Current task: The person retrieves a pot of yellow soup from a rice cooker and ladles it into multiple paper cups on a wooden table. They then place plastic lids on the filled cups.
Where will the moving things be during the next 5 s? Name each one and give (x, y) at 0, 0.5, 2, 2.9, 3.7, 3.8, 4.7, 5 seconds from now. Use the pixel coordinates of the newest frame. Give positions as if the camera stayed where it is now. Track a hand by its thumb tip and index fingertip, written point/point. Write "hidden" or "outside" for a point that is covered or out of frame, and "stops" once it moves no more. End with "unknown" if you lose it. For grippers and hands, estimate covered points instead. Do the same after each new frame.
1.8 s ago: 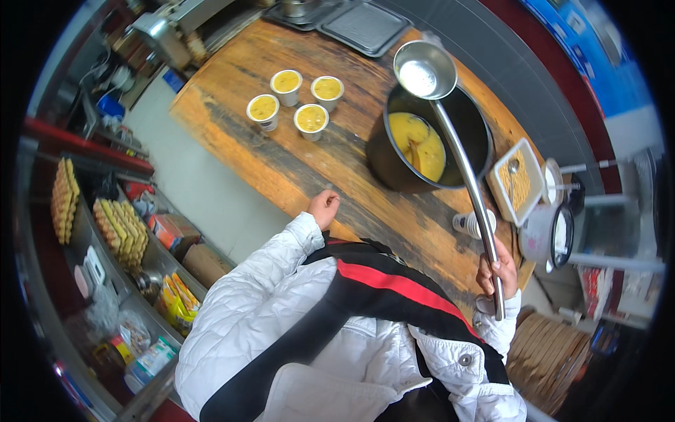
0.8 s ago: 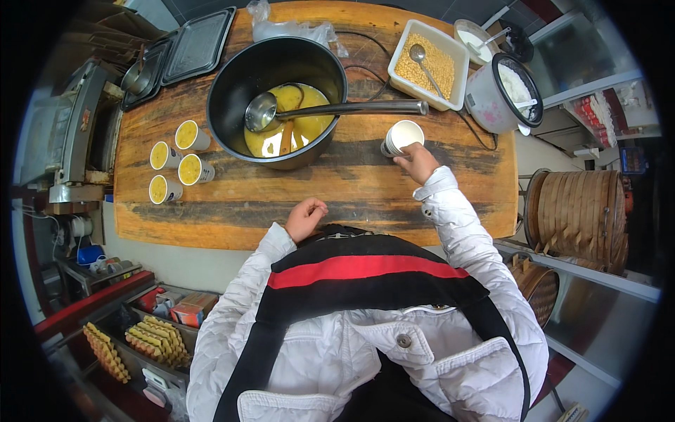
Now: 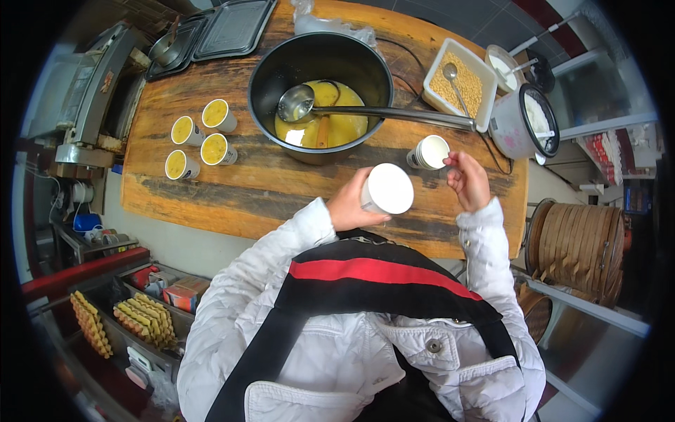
long steel ladle: (371, 112) (373, 122) (360, 145) (397, 123) (402, 116) (401, 116) (395, 102) (392, 100)
white paper cup: (387, 190) (298, 191) (253, 172) (254, 93) (265, 72) (265, 72) (258, 71) (256, 71)
left hand: (386, 220)/(378, 169) (312, 216)/(288, 176) (273, 197)/(251, 163) (276, 114)/(243, 83) (288, 90)/(257, 66) (287, 90)/(257, 66) unknown
right hand: (457, 155)/(442, 153) (394, 135)/(387, 134) (365, 161)/(362, 158) (449, 228)/(431, 187) (447, 255)/(445, 194) (446, 256)/(444, 195) (444, 255)/(450, 191) (444, 258)/(449, 196)

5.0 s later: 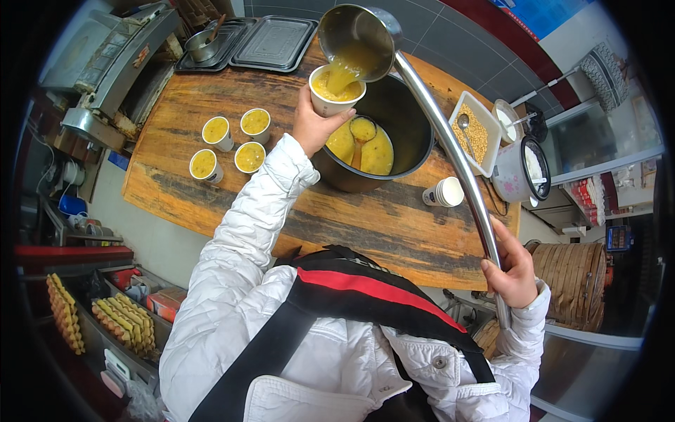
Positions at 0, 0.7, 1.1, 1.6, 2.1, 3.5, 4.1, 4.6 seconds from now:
long steel ladle: (449, 143) (438, 128) (434, 123) (441, 159) (404, 161) stops
white paper cup: (335, 91) (329, 88) (326, 86) (305, 104) (257, 187) (218, 208) stops
white paper cup: hidden hidden hidden hidden hidden (450, 190) (462, 183) (411, 223)
left hand: (353, 113)/(324, 82) (349, 110)/(318, 81) (345, 110)/(314, 81) (325, 127)/(291, 96) (279, 200)/(243, 181) (267, 243)/(244, 238) (427, 223)/(423, 193) (412, 245)/(407, 205)
right hand: (485, 268)/(489, 221) (486, 267)/(491, 223) (485, 263)/(491, 224) (484, 233)/(471, 206) (444, 188)/(429, 181) (445, 208)/(448, 200) (463, 199)/(464, 193) (467, 201)/(449, 202)

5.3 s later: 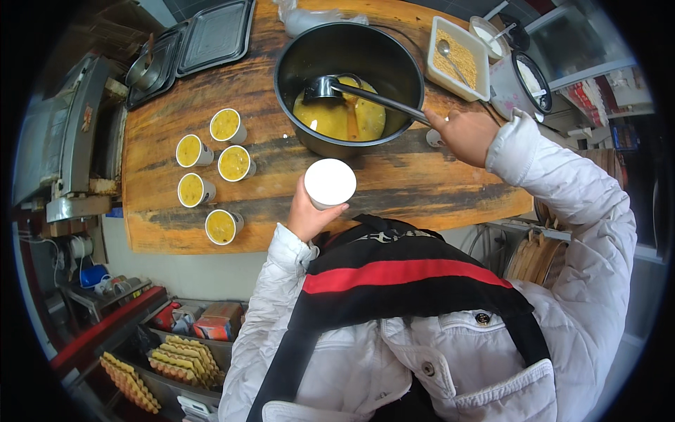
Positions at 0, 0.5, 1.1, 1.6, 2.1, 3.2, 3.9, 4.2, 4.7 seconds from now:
long steel ladle: (385, 102) (395, 97) (387, 126) (396, 123) (429, 109) (448, 82) (428, 88) (453, 86) (410, 97)
white paper cup: (330, 184) (326, 185) (320, 175) (300, 162) (306, 116) (307, 63) (290, 72) (286, 71) (264, 110)
left hand: (345, 207)/(317, 173) (340, 210)/(316, 170) (333, 200)/(305, 159) (323, 184)/(283, 149) (336, 133)/(286, 108) (339, 73)/(278, 56) (321, 78)/(262, 65) (317, 81)/(253, 71) (300, 118)/(238, 108)
right hand: (452, 137)/(429, 111) (459, 130)/(441, 104) (427, 141)/(437, 144) (452, 149)/(436, 148) (501, 175)/(479, 153) (530, 197)/(517, 154) (524, 190)/(521, 160) (525, 190)/(512, 152) (468, 141)/(455, 116)

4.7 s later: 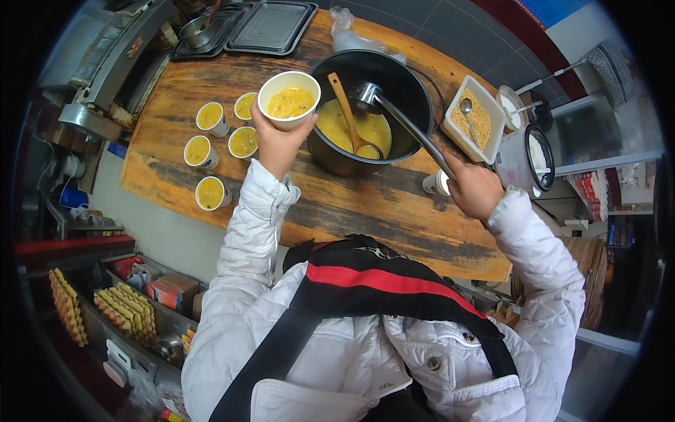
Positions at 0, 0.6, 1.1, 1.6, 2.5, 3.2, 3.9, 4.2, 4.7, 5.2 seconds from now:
long steel ladle: (417, 134) (396, 159) (414, 159) (457, 129) (440, 132) (449, 133) (409, 137) (349, 51) stops
white paper cup: (289, 100) (279, 103) (293, 97) (329, 87) (322, 78) (314, 79) (265, 149) (263, 166) (275, 188) (285, 186)
large black soup pot: (369, 113) (369, 113) (369, 113) (369, 113) (369, 113) (369, 113) (369, 113) (369, 113) (363, 104) (312, 61)
left hand: (315, 117)/(269, 91) (305, 120)/(262, 94) (319, 116)/(280, 86) (351, 106)/(312, 75) (345, 98)/(300, 67) (338, 100)/(294, 70) (293, 167)/(250, 141) (291, 184)/(246, 159) (300, 205)/(256, 178) (306, 205)/(265, 175)
right hand: (457, 185)/(451, 161) (427, 175)/(418, 180) (467, 216)/(449, 199) (503, 243)/(492, 207) (489, 254)/(489, 211) (511, 237)/(494, 207) (456, 138)/(452, 154) (426, 157)/(418, 157) (402, 137)/(392, 140) (350, 74)/(345, 75)

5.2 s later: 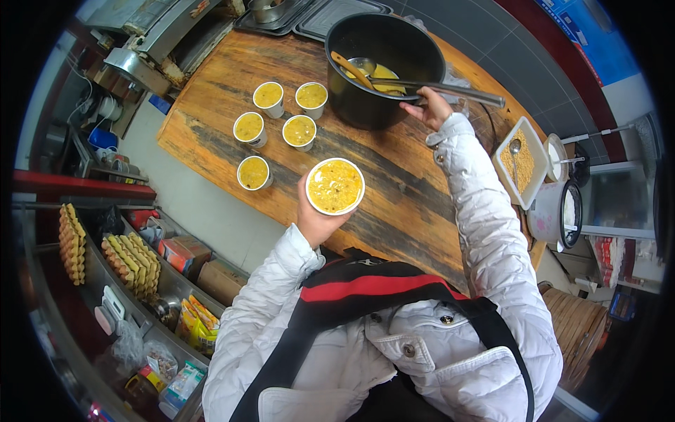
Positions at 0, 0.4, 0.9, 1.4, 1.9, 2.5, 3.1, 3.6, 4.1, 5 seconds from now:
white paper cup: (335, 187) (364, 175) (415, 161) (420, 156) (413, 159) (413, 146) stops
clear plastic bag of lids: (454, 84) (454, 84) (454, 84) (451, 91) (459, 103) (473, 166) (459, 197) (446, 166) (444, 115) (444, 115)
clear plastic lid: hidden hidden hidden hidden hidden hidden hidden (480, 186) (497, 171) (420, 145)
clear plastic lid: hidden hidden hidden hidden hidden hidden hidden hidden (494, 170) (387, 186)
left hand: (353, 211)/(319, 171) (374, 198)/(349, 158) (415, 181)/(404, 145) (420, 175)/(413, 146) (409, 178)/(403, 145) (477, 176)/(458, 149) (466, 197)/(475, 205) (473, 169)/(482, 174) (485, 146)/(492, 157) (389, 167)/(385, 165)
right hand: (418, 90)/(412, 89) (422, 120)/(413, 123) (450, 203)/(448, 209) (457, 97)/(458, 106) (464, 111)/(464, 115) (491, 191)/(489, 185) (483, 194)/(480, 193) (489, 200)/(491, 190) (498, 188)/(505, 181) (415, 155)/(428, 133)

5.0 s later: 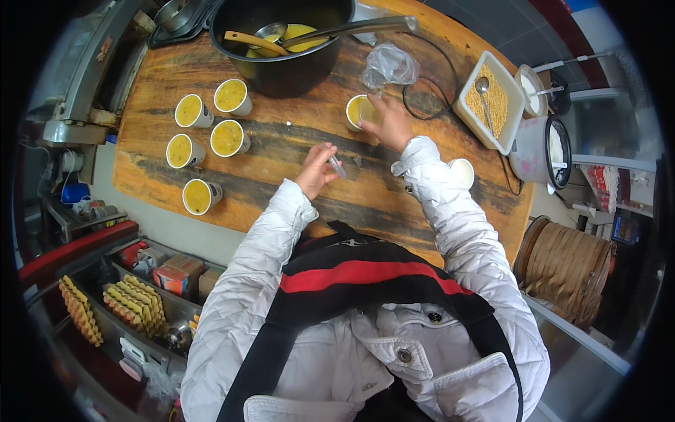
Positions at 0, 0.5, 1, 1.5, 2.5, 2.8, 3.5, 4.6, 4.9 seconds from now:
white paper cup: (361, 113) (361, 113) (361, 113) (361, 113) (361, 113) (359, 116) (398, 114) (381, 124) (381, 124)
clear plastic lid: (365, 111) (354, 106) (353, 108) (351, 103) (353, 116) (353, 114) (400, 112) (384, 122) (384, 122)
clear plastic lid: (337, 167) (351, 152) (334, 170) (329, 177) (324, 191) (318, 198) (303, 178) (227, 136) (230, 138)
left hand: (333, 147)/(331, 143) (348, 131)/(343, 124) (329, 151)/(328, 147) (323, 159)/(324, 155) (313, 174)/(315, 168) (304, 179)/(307, 174) (284, 163)/(296, 162) (231, 157)/(239, 152) (224, 147)/(229, 145)
right hand: (361, 125)/(372, 95) (354, 125)/(360, 96) (349, 103)/(355, 95) (348, 105)/(360, 87) (348, 124)/(353, 96) (348, 125)/(352, 100) (391, 122)/(401, 94) (231, 150)/(223, 121) (234, 149)/(217, 129)

